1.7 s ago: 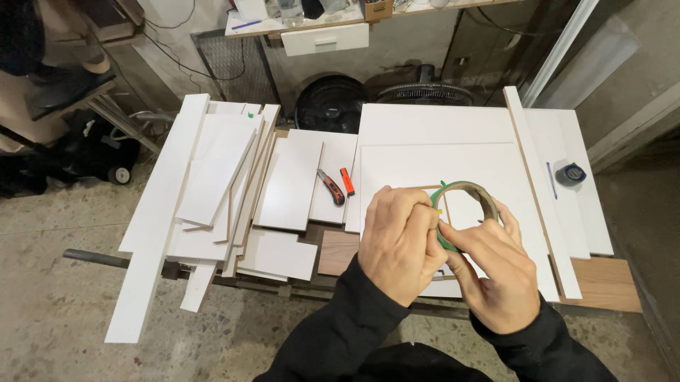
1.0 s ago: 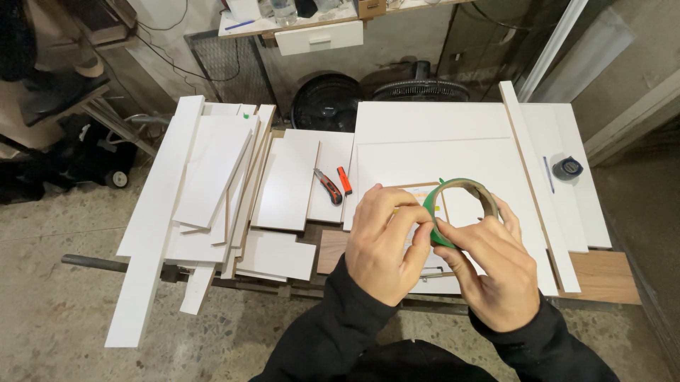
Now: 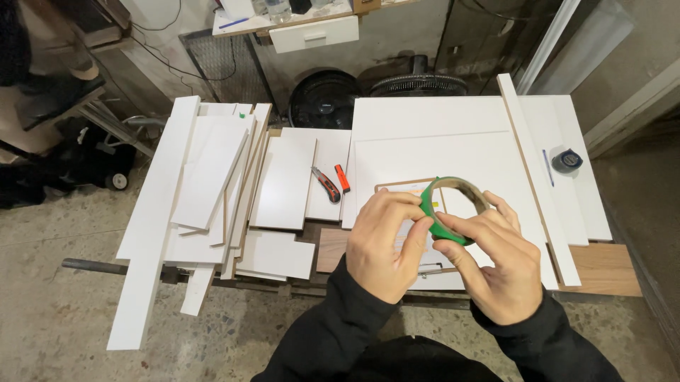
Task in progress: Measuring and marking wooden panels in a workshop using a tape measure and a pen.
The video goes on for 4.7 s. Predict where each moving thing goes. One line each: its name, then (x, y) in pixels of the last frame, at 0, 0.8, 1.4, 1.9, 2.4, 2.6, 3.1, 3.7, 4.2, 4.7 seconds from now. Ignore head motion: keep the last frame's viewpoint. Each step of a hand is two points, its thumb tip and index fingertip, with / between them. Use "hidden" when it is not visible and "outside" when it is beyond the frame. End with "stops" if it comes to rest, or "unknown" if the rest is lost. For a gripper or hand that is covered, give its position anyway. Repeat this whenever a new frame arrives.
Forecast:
green tape roll: (454, 210) (437, 223) (434, 225) (439, 221) (435, 215) (435, 215) (435, 216) (430, 218) (435, 218) (503, 219)
strip of green tape: hidden hidden hidden hidden hidden hidden hidden (389, 189) (395, 193) (403, 164)
left hand: (430, 223)/(422, 216) (417, 222)/(392, 184) (411, 212)/(404, 209) (425, 217)/(420, 208) (421, 203)/(403, 195) (430, 210)/(405, 196) (427, 209)/(413, 198) (412, 198)/(390, 183) (398, 193)/(395, 185) (392, 156)/(394, 159)
right hand: (438, 246)/(441, 218) (442, 256)/(444, 256) (438, 247)/(441, 253) (435, 246)/(437, 246) (438, 238)/(436, 236) (434, 235)/(432, 230) (427, 232)/(425, 224) (432, 224)/(430, 233) (436, 210)/(440, 226) (476, 217)/(487, 215)

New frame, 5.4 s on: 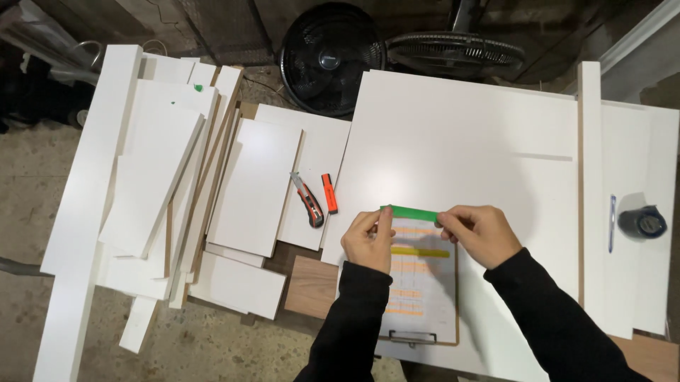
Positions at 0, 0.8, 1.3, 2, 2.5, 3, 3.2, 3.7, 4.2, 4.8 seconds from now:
green tape roll: (529, 303) (539, 279) stops
strip of green tape: (412, 213) (371, 145) (383, 139) (387, 135) (386, 134) (389, 135) (389, 135) (392, 137) (392, 135) (413, 132)
left hand: (389, 212)/(390, 211) (368, 157)/(371, 157) (375, 146)/(376, 150) (375, 142)/(368, 143) (371, 139)/(369, 146) (376, 140)/(372, 145) (376, 141)/(372, 146) (379, 142)/(368, 144) (380, 142)/(356, 134) (373, 139)/(355, 131)
right hand: (441, 217)/(435, 223) (396, 156)/(396, 166) (405, 147)/(404, 156) (405, 145)/(409, 155) (406, 142)/(408, 152) (405, 141)/(412, 150) (404, 141)/(412, 150) (416, 144)/(429, 155) (412, 150)/(436, 158) (476, 174)/(486, 187)

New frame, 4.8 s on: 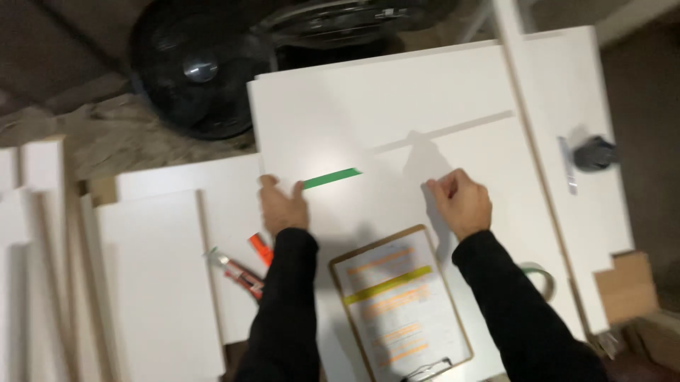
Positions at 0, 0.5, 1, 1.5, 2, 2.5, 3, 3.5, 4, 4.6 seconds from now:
blue ballpoint pen: (567, 164) (567, 164) (540, 259) outside outside (377, 186) (360, 171) (357, 173) (360, 173) (363, 174)
left hand: (302, 184)/(276, 182) (309, 185)/(287, 184) (309, 176)/(289, 175) (284, 188)/(268, 168) (283, 196)/(265, 161) (302, 224)/(274, 162) stops
right hand: (434, 184)/(449, 194) (597, 186)/(599, 188) unknown

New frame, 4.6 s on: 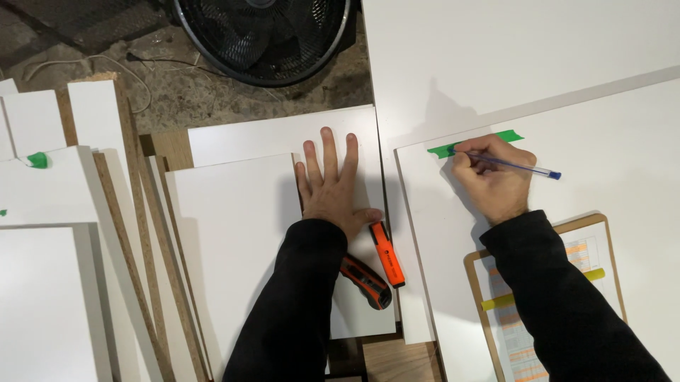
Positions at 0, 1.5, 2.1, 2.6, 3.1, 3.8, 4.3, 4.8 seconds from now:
blue ballpoint pen: (507, 162) (518, 162) (524, 164) (520, 162) (522, 161) (525, 161) (528, 162) (539, 160)
right hand: (460, 156)/(463, 153) (467, 148)/(471, 146) (476, 146)/(479, 146) (472, 144)/(477, 144) (476, 144)/(480, 145) (477, 141)/(480, 144) (480, 140)/(484, 144) (492, 143)/(497, 139)

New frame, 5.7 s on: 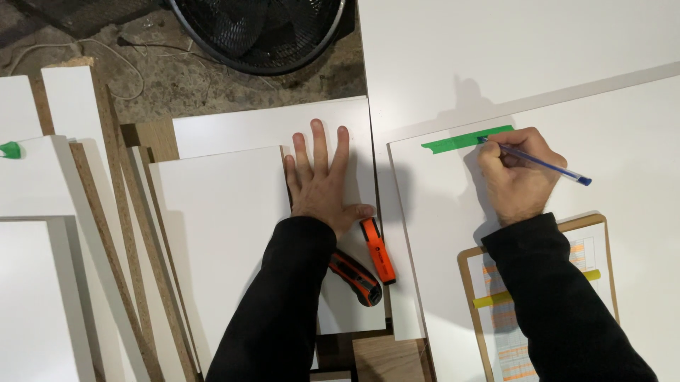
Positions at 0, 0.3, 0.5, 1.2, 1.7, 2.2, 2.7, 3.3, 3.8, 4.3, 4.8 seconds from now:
blue ballpoint pen: (535, 160) (539, 162) (537, 162) (541, 160) (545, 159) (553, 159) (622, 201) outside (560, 224) (500, 162) (501, 162)
left hand: (372, 218)/(343, 131) (373, 219)/(343, 130) (373, 218)/(343, 131) (374, 219)/(343, 131) (374, 219)/(343, 130) (374, 219)/(343, 131) (373, 219)/(342, 132) (361, 216)/(328, 133) (361, 217)/(329, 131) (365, 220)/(336, 131) (365, 220)/(337, 131)
right hand: (491, 142)/(494, 145) (494, 141)/(497, 143) (493, 143)/(497, 145) (500, 140)/(502, 142) (502, 137)/(506, 141) (507, 137)/(509, 139) (561, 169)/(553, 171) outside (509, 209)/(511, 202) (453, 153)/(457, 153) (454, 151)/(457, 152)

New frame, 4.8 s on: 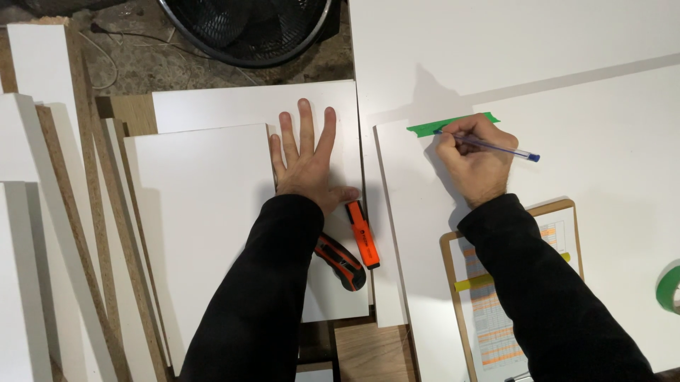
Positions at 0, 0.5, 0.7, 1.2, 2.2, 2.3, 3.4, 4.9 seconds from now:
blue ballpoint pen: (489, 145) (489, 147) (489, 147) (630, 200) (578, 300) (579, 301) (598, 326) (637, 327)
left hand: (354, 202)/(330, 110) (355, 201)/(331, 110) (355, 201)/(331, 110) (349, 201)/(322, 109) (334, 196)/(306, 109) (336, 197)/(306, 109) (336, 198)/(306, 110) (479, 348)/(443, 331)
right hand: (444, 135)/(447, 135) (448, 136)/(451, 135) (448, 134)/(451, 134) (585, 187)/(584, 196) (534, 270)/(542, 271) (534, 270)/(540, 270) (590, 293)/(586, 279) (627, 314)/(623, 299)

